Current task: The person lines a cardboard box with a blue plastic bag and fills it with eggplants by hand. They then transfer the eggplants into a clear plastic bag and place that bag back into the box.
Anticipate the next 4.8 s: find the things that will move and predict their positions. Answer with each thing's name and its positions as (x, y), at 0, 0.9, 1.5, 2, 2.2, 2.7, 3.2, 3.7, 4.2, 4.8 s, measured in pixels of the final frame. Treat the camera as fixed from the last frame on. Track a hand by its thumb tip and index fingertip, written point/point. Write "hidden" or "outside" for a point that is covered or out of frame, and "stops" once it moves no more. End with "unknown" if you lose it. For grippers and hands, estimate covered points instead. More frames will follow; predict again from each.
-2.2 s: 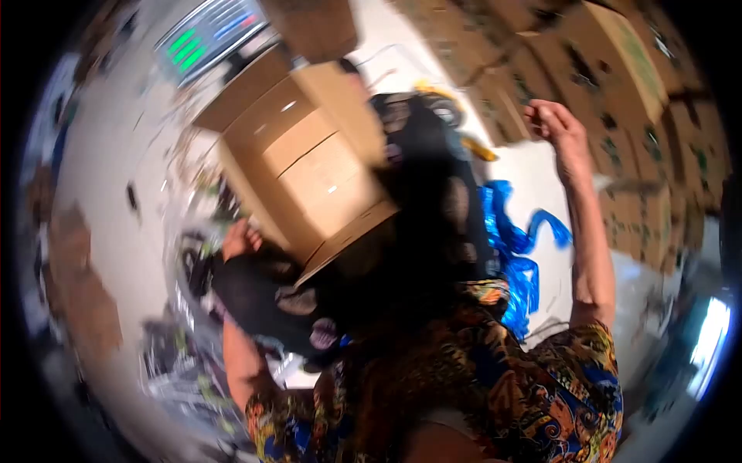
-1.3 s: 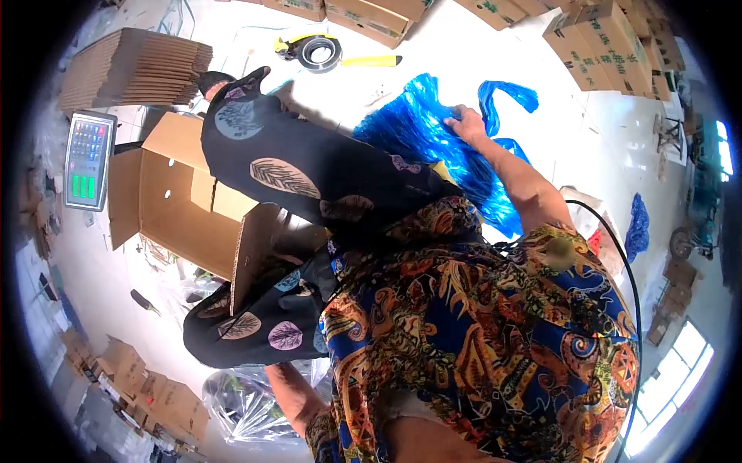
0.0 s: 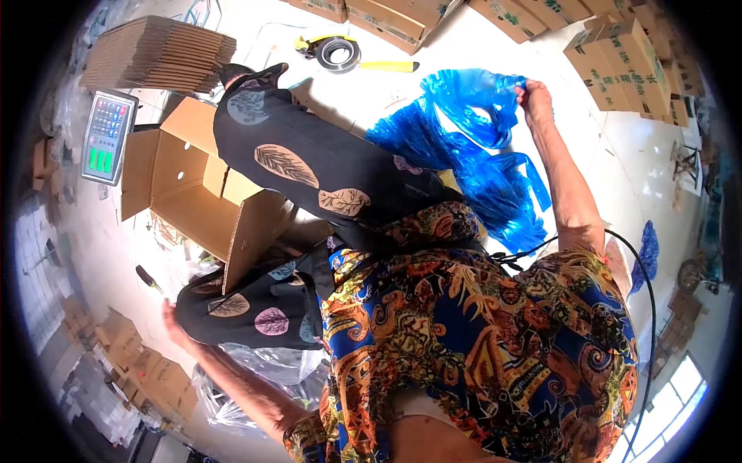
blue plastic bag: (475, 104) (110, 248) (102, 326) (100, 303) (115, 306) (140, 249) (134, 261) (120, 236) (142, 233) (181, 209)
left hand: (170, 305)/(167, 295) (60, 235)/(65, 204) (67, 359)/(58, 340) (73, 375)/(60, 356) (80, 326)/(74, 298) (155, 240)/(163, 215) (101, 266)/(113, 237) (91, 262)/(92, 242) (120, 304)/(120, 295) (148, 292)/(151, 288)
right hand: (525, 81)/(522, 81) (267, 184)/(233, 154) (196, 273)/(205, 259) (169, 160)/(166, 158) (192, 178)/(193, 168) (99, 216)/(110, 200) (90, 221)/(94, 198) (103, 193)/(111, 173) (91, 55)/(100, 53) outside

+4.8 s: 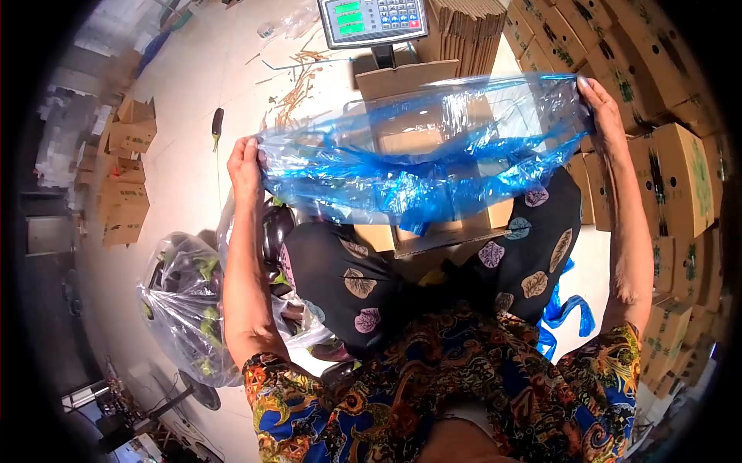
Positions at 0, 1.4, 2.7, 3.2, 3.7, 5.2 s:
blue plastic bag: (423, 156) (426, 134) (434, 189) (431, 181) (418, 169) (420, 149)
left hand: (254, 140)/(260, 142) (391, 171)/(400, 139) (397, 310)/(397, 305) (373, 293)/(374, 275) (349, 216)/(343, 212) (339, 215)/(346, 212)
right hand: (580, 80)/(576, 88) (501, 122)/(503, 120) (515, 258)/(505, 255) (508, 259)/(505, 252) (476, 206)/(467, 170) (425, 240)/(417, 232)

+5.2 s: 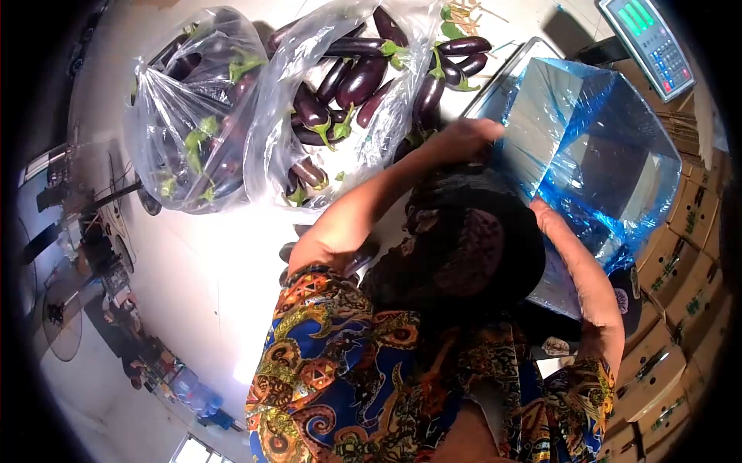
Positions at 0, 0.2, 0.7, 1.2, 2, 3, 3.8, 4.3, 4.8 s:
blue plastic bag: (586, 156) (589, 158) (583, 170) (581, 179) (566, 183) stops
plump purple eggplant: (362, 81) (362, 81) (359, 75) (349, 92) (613, 232) hidden hidden hidden (605, 258)
plump scarred eggplant: hidden hidden (392, 172) (392, 172) (392, 172) (392, 172) (386, 186) (375, 172) (626, 131)
left hand: (491, 134)/(487, 132) (382, 80)/(379, 74) (363, 93)/(339, 76) (347, 101)/(331, 85) (399, 92)/(407, 82) (327, 132)/(309, 125) (391, 177)/(388, 151) (379, 173)/(368, 122) (603, 61)/(585, 23)
right hand: (517, 210)/(511, 194) (516, 214)/(509, 198) (504, 216)/(497, 204) (552, 227)/(553, 213) (648, 225)/(632, 190) (515, 163)/(515, 170) (532, 198)/(536, 190) (566, 196)/(561, 177) (659, 180)/(614, 125)

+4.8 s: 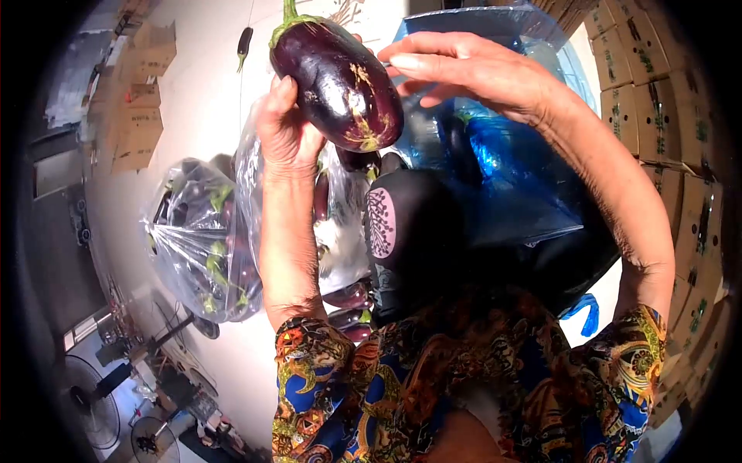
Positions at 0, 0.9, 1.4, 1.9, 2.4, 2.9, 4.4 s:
open clear plastic bag: (319, 214) (319, 214) (319, 214) (304, 189) (297, 175) (305, 188) (300, 199)
plump scarred eggplant: (336, 83) (329, 334) (323, 318) stops
left hand: (283, 83)/(320, 37) (337, 337)/(317, 322) (311, 257)/(297, 245) (251, 174)/(250, 172) (266, 110)/(253, 114) (269, 133)/(255, 131) (287, 29)/(334, 31)
right hand: (398, 67)/(382, 68) (488, 143)/(485, 127) (510, 139)/(503, 133) (495, 141)/(494, 134) (512, 146)/(507, 146) (507, 142)/(497, 131) outside/(368, 11)

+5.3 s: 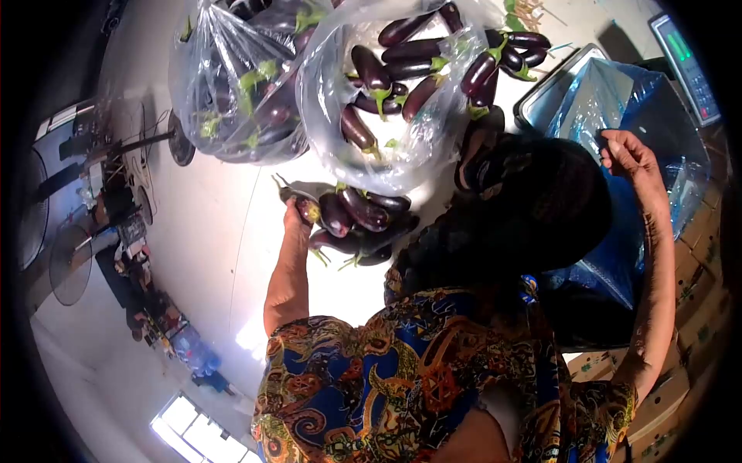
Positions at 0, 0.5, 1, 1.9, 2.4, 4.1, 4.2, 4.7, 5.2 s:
long eggplant with a scarred tip: (304, 207) hidden hidden hidden hidden (299, 173) stops
long purple eggplant: (405, 29) (405, 29) (405, 42) (622, 202) hidden (603, 197) stops
long purple eggplant: (412, 51) (412, 51) (412, 51) (423, 43) (428, 39) (607, 37) (650, 65) (678, 198) (612, 161)
left hand: (292, 194)/(302, 193) (404, 44)/(395, 29) (405, 35)/(399, 39) (460, 43)/(464, 47) (435, 21)/(426, 17) (596, 4)/(601, 1) (604, 14)/(599, 6) (452, 100)/(448, 89) (449, 131)/(448, 121)
right hand: (612, 142)/(602, 139) (618, 148)/(616, 157) (613, 157)/(613, 163) (635, 180)/(635, 180) (597, 192)/(607, 194) (615, 17)/(597, 4) unknown

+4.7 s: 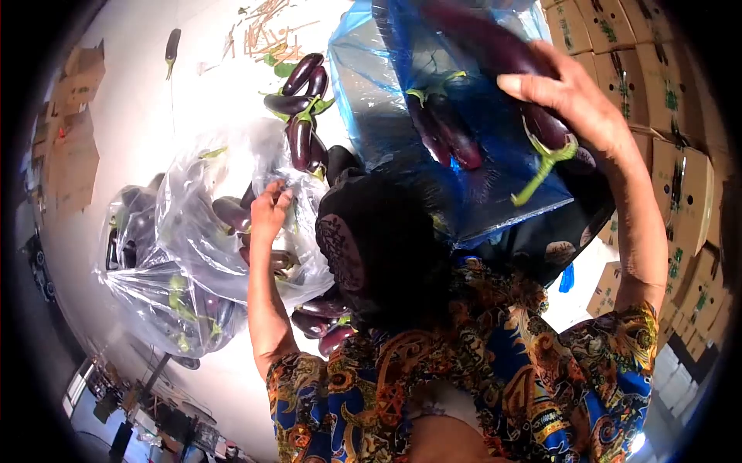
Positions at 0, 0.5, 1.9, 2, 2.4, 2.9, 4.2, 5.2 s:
open clear plastic bag: (243, 214) (243, 214) (227, 217) (224, 214) (231, 218) stops
long purple eggplant: (501, 58) (440, 89) (450, 89) (439, 85) (440, 77) (440, 77) (440, 77) hidden
dark long-stemmed eggplant: (232, 122) (232, 122) (232, 122) (232, 122) (232, 122) (272, 174) (438, 117) (473, 126)
left hand: (289, 193)/(282, 185) (309, 216)/(305, 206) (246, 192)/(245, 186) (273, 163)/(270, 153) (236, 174)/(231, 167) (265, 172)/(247, 166) (280, 154)/(286, 142) (244, 216)/(236, 216)
right hand: (510, 83)/(519, 42) (422, 89)/(456, 78) (446, 97)/(446, 75) (430, 93)/(433, 74) (430, 90)/(440, 81) (423, 108)/(426, 102) (424, 96)/(434, 90) (441, 88)/(431, 60)

